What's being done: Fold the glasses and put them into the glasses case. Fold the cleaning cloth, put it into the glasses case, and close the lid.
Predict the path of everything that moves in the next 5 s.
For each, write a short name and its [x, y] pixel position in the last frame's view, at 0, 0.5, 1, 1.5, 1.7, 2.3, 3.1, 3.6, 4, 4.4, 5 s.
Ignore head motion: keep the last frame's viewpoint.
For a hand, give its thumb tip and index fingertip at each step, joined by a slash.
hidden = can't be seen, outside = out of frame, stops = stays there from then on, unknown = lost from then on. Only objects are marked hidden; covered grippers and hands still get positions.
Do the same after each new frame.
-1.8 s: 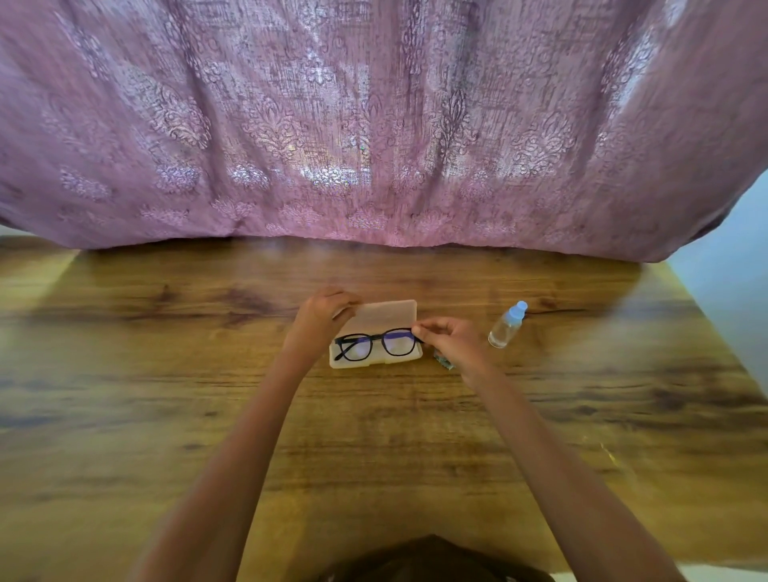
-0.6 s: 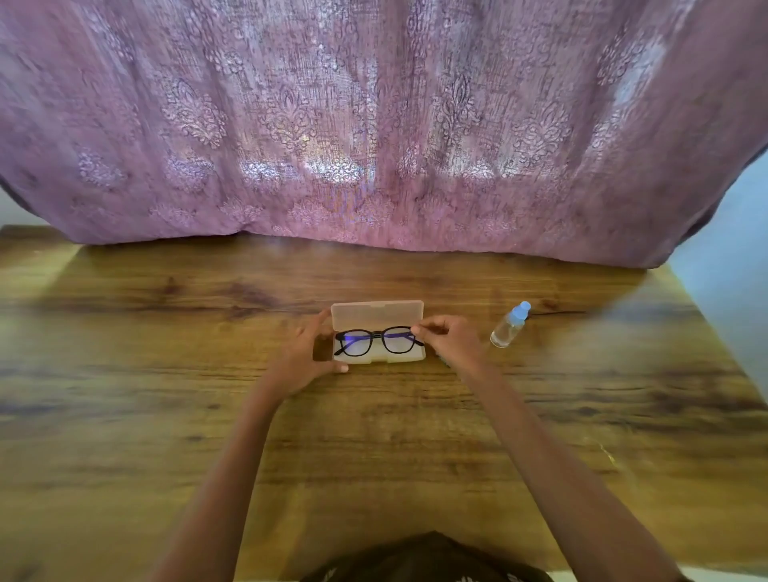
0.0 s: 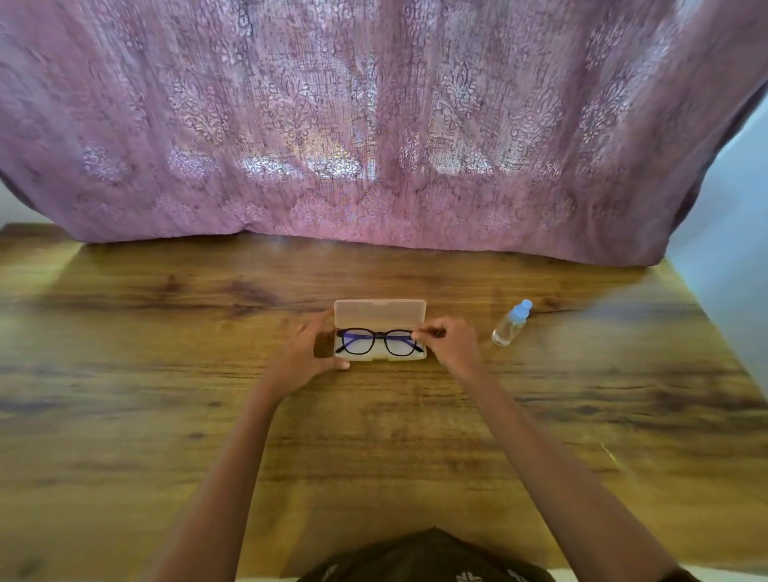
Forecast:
black-framed glasses: [379, 342] [411, 323] stops
grey-green cleaning cloth: hidden [450, 345] [447, 341] [444, 313] [444, 310] [435, 317] [434, 307] [431, 293] [428, 292] [425, 292] [418, 294]
left hand: [353, 364]/[334, 306] [350, 358]/[333, 309] [365, 314]/[342, 280] [449, 305]/[445, 302] [425, 297]/[427, 298] [416, 275]/[435, 304] [425, 295]/[426, 290] [414, 289]/[421, 281] [404, 294]/[411, 292] [406, 278]/[409, 265] [413, 277]/[417, 280]
right hand: [414, 335]/[416, 330] [447, 320]/[450, 319] [443, 317]/[454, 321] [452, 279]/[450, 285] [451, 282]/[445, 288] [437, 292]/[432, 289] [436, 291]/[437, 287] [442, 292]/[434, 279] [449, 293]/[438, 296] [451, 286]/[438, 276] [452, 271]/[443, 274]

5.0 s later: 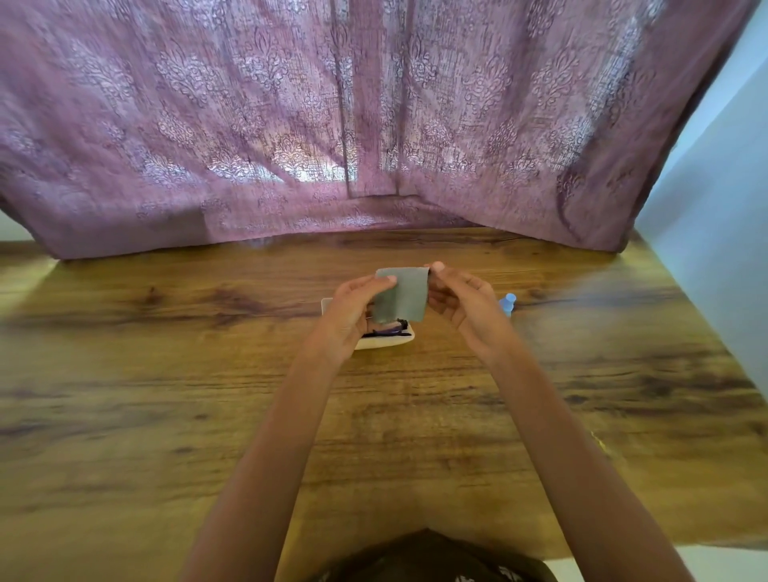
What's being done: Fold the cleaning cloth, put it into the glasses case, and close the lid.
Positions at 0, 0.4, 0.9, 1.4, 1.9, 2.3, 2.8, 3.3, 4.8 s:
grey-green cleaning cloth: [401, 294] [403, 294] [398, 296] [395, 301] [389, 302] [387, 305] [402, 308] [385, 329] [383, 342]
left hand: [395, 277]/[400, 280] [397, 289]/[401, 279] [377, 281]/[384, 277] [388, 293]/[379, 280] [382, 295]/[374, 279] [380, 302]/[373, 287] [329, 308]/[321, 309] [336, 317]/[334, 317] [342, 318]/[340, 322]
right hand: [433, 269]/[425, 273] [417, 289]/[421, 284] [423, 292]/[413, 290] [412, 305]/[407, 303] [406, 299]/[402, 295] [398, 302]/[399, 294] [407, 303]/[411, 295] [393, 317]/[396, 315] [402, 320]/[411, 316]

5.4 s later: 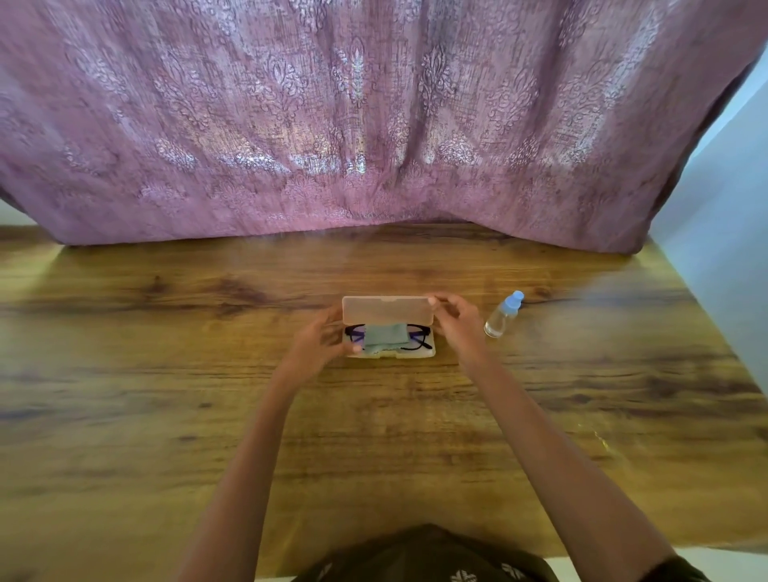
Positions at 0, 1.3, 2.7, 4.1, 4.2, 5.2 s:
translucent glasses case: [389, 326] [388, 333] [393, 327] [392, 290] stops
left hand: [363, 351]/[350, 308] [359, 354]/[354, 308] [368, 340]/[354, 319] [368, 307]/[351, 277] [369, 309]/[351, 279] [373, 310]/[349, 285]
right hand: [430, 299]/[428, 294] [423, 345]/[411, 331] [410, 337]/[425, 315] [409, 301]/[427, 272] [409, 301]/[428, 272] [482, 297]/[522, 285]

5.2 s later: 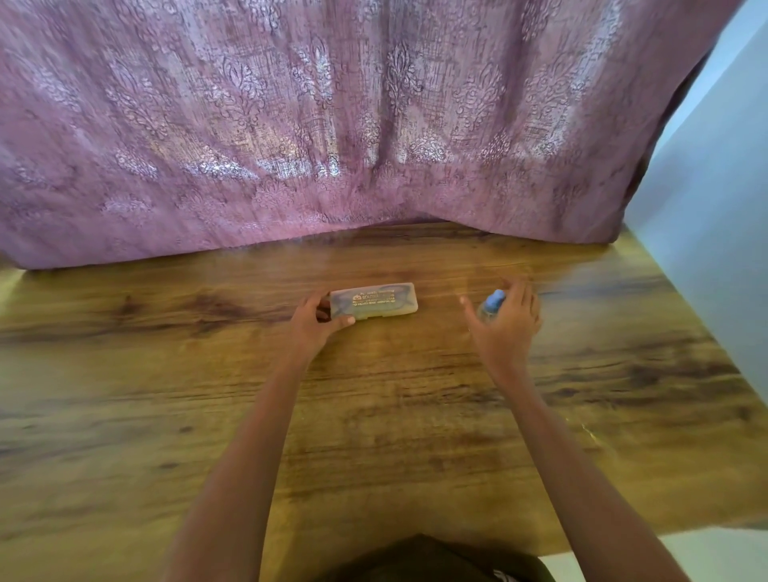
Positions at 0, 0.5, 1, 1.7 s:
small spray bottle with blue cap: [488, 308] [479, 307] [435, 284] [435, 287]
right hand: [464, 298]/[503, 283] [465, 311]/[476, 312] [422, 290]/[430, 286] [420, 298]/[441, 276]

